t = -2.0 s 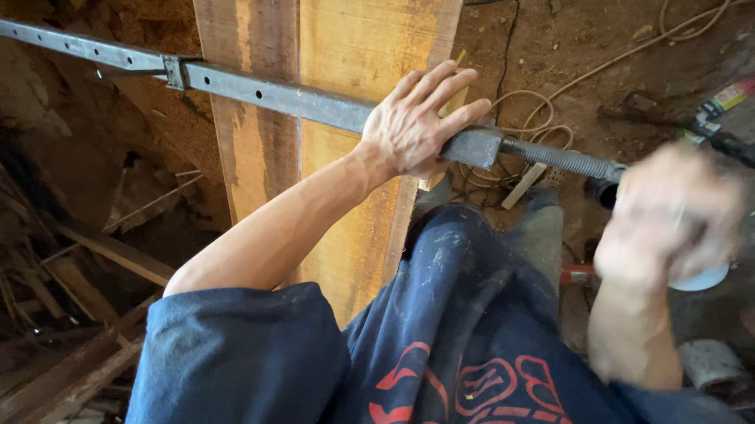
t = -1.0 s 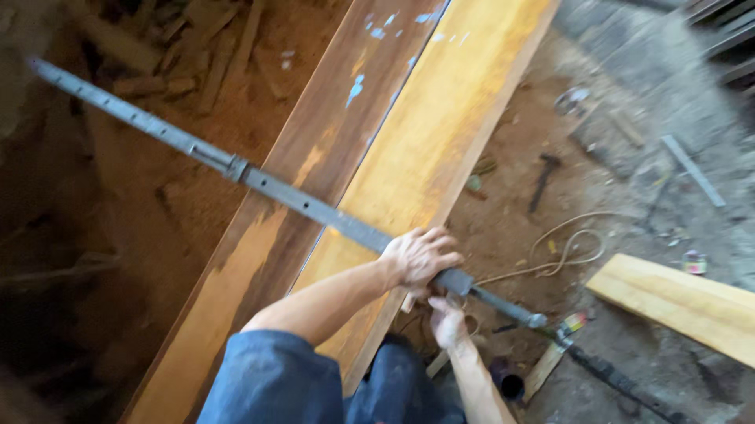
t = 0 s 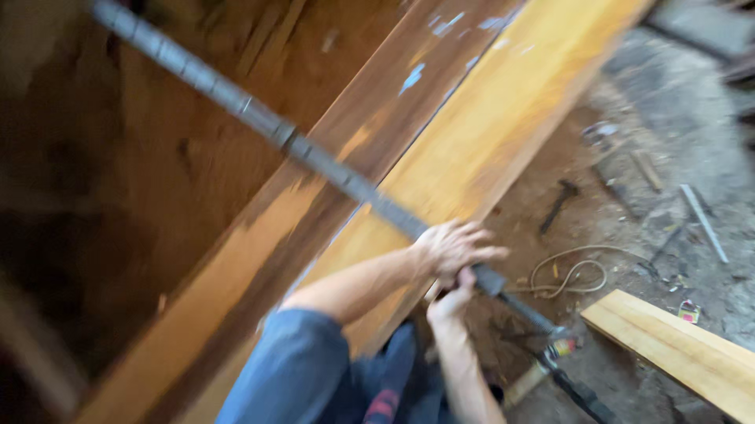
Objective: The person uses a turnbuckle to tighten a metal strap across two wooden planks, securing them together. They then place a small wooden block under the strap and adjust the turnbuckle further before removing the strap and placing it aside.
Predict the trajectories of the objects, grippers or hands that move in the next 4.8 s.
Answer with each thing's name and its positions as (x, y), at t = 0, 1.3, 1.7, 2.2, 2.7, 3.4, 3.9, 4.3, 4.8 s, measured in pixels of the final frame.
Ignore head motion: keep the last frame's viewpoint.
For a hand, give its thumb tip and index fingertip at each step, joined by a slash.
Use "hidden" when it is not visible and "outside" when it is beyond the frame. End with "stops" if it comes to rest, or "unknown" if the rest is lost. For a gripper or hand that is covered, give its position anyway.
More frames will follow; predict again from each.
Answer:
long metal bar clamp: (360, 191) (366, 190) (366, 188) (356, 185) (367, 196) (379, 202) (391, 208) (429, 215) (393, 204)
small wooden block: (442, 280) (462, 263) (467, 262) (463, 260) (448, 280) (462, 262) stops
left hand: (449, 283)/(507, 254) (271, 190)/(253, 212) (275, 192)/(261, 216) (390, 256)/(396, 209) (452, 277)/(493, 245) (452, 272)/(484, 247) (452, 267)/(471, 249) stops
right hand: (468, 268)/(452, 252) (481, 266)/(464, 253) (481, 262)/(464, 248) (469, 263)/(459, 247) (469, 264)/(455, 258) (473, 283)/(469, 282) (495, 349)/(498, 354) (586, 402)/(590, 373) (533, 393)/(505, 394)

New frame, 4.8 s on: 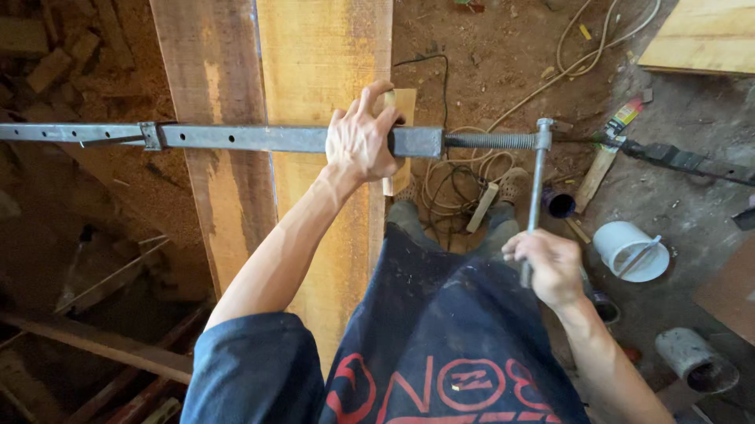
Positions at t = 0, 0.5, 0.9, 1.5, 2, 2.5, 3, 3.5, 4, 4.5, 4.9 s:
long metal bar clamp: (277, 139) (282, 136) (283, 132) (287, 110) (288, 115) (278, 124) (282, 126) (275, 138) (275, 139) (274, 137) (281, 141)
small wooden block: (400, 141) (396, 131) (399, 123) (398, 124) (397, 126) (398, 124) (401, 117) (393, 125) (396, 141) stops
left hand: (391, 158)/(395, 126) (394, 155)/(400, 122) (408, 174)/(405, 91) (412, 138)/(406, 100) (408, 147)/(408, 100) (403, 165)/(412, 101) (392, 171)/(398, 120) (396, 170)/(400, 119) (399, 170)/(404, 114) stops
right hand: (530, 237)/(509, 246) (380, 191)/(382, 155) (381, 193)/(385, 153) (383, 191)/(383, 158) (382, 187)/(383, 157) (386, 185)/(387, 157) (502, 142)/(562, 128) (520, 244)/(552, 202) (590, 251)/(576, 207) (612, 141)/(598, 135) outside/(571, 18)

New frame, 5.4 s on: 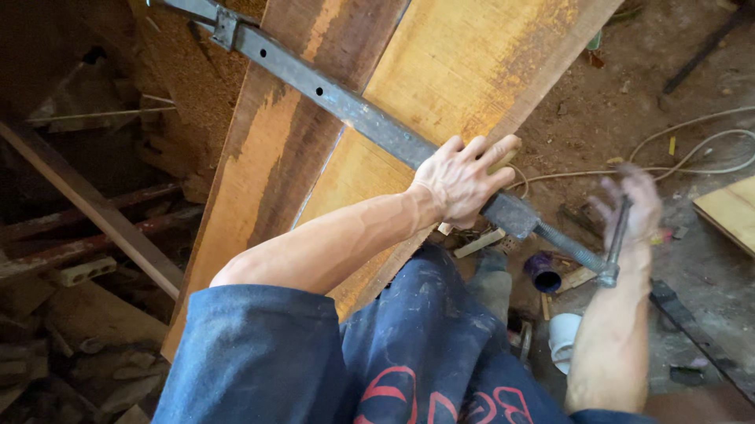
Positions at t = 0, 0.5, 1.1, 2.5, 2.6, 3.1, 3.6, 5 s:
long metal bar clamp: (360, 115) (356, 117) (361, 117) (363, 116) (365, 119) (376, 127) (399, 122) (380, 125)
small wooden block: (478, 186) (475, 190) (482, 178) (482, 185) (484, 187) (485, 181) (487, 172) (485, 181)
left hand: (470, 209)/(502, 179) (466, 214)/(502, 178) (454, 209)/(495, 175) (467, 207)/(506, 174) (462, 211)/(507, 171) (450, 203)/(492, 175) (477, 237)/(516, 176) (454, 212)/(493, 174)
right hand: (627, 180)/(625, 163) (564, 305)/(524, 303) (521, 391)/(568, 360) (725, 362)/(683, 332) (665, 422)/(631, 377) (473, 268)/(494, 253) (436, 232)/(470, 182) outside/(601, 378)

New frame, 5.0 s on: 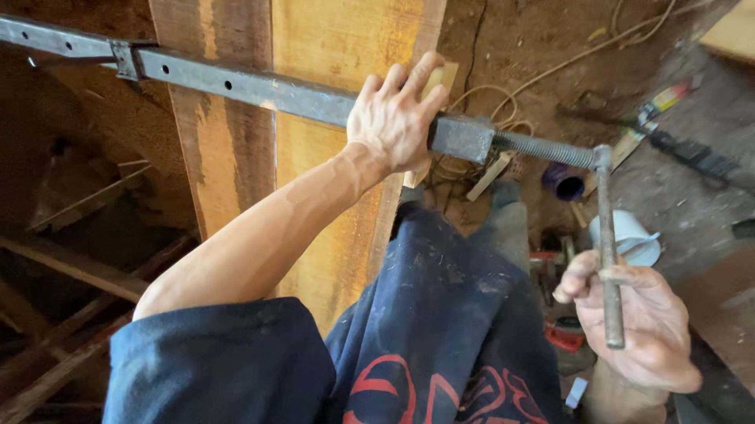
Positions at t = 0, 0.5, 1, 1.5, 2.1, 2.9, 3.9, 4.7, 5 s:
long metal bar clamp: (289, 97) (286, 94) (282, 94) (280, 84) (286, 90) (278, 93) (319, 93) (280, 90) (289, 101)
small wooden block: (432, 112) (429, 120) (421, 139) (435, 140) (431, 141) (431, 138) (442, 114) (411, 128) (416, 140)
left hand: (415, 157)/(436, 100) (416, 157)/(444, 93) (424, 147)/(446, 96) (433, 145)/(454, 94) (431, 145)/(451, 92) (429, 153)/(447, 100) (427, 132)/(436, 112) (403, 136)/(430, 85) (410, 133)/(428, 100)
right hand: (625, 337)/(614, 269) (543, 165)/(548, 161) (580, 147)/(604, 129) (438, 139)/(437, 117) (423, 142)/(427, 138) (438, 139)/(432, 121) (372, 211)/(358, 192) (392, 216)/(380, 178) (401, 144)/(387, 127)

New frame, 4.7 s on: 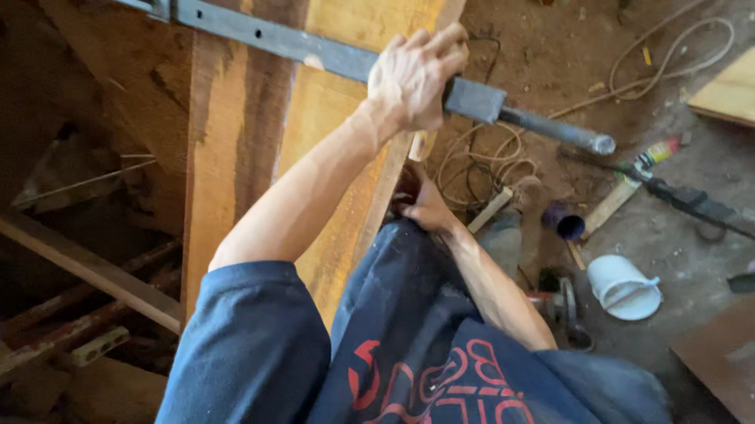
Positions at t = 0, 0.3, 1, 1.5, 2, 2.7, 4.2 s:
long metal bar clamp: (313, 51) (320, 59) (323, 55) (322, 59) (316, 62) (318, 57) (337, 45)
small wooden block: (434, 106) (438, 118) (432, 120) (438, 115) (435, 115) (439, 113) (446, 86)
left hand: (425, 113)/(456, 63) (432, 111)/(454, 76) (440, 107)/(449, 77) (439, 111)/(451, 77) (434, 122)/(457, 76) (427, 124)/(452, 87) (435, 118)/(453, 76)
right hand: (401, 211)/(392, 171) (417, 139)/(404, 125) (385, 220)/(389, 191) (382, 192)/(353, 210) (393, 186)/(370, 197) (524, 188)/(557, 165) (408, 148)/(424, 113)

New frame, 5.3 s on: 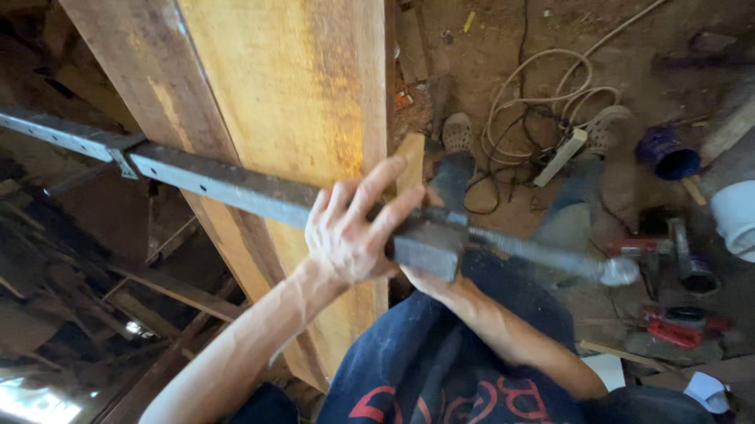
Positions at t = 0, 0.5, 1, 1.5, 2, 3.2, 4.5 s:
long metal bar clamp: (254, 194) (257, 224) (257, 205) (272, 250) (266, 230) (269, 235) (252, 221)
small wooden block: (408, 177) (408, 181) (404, 224) (408, 226) (406, 220) (405, 211) (411, 192)
left hand: (399, 244)/(421, 188) (398, 233)/(415, 186) (395, 218)/(412, 179) (400, 215)/(402, 182) (394, 208)/(396, 176) (392, 220)/(401, 182) (401, 219)/(432, 173)
right hand: (388, 246)/(406, 206) (390, 227)/(403, 192) (629, 202)/(581, 182) (562, 316)/(560, 298) (457, 335)/(453, 283) (377, 252)/(397, 206) (704, 370)/(683, 285)

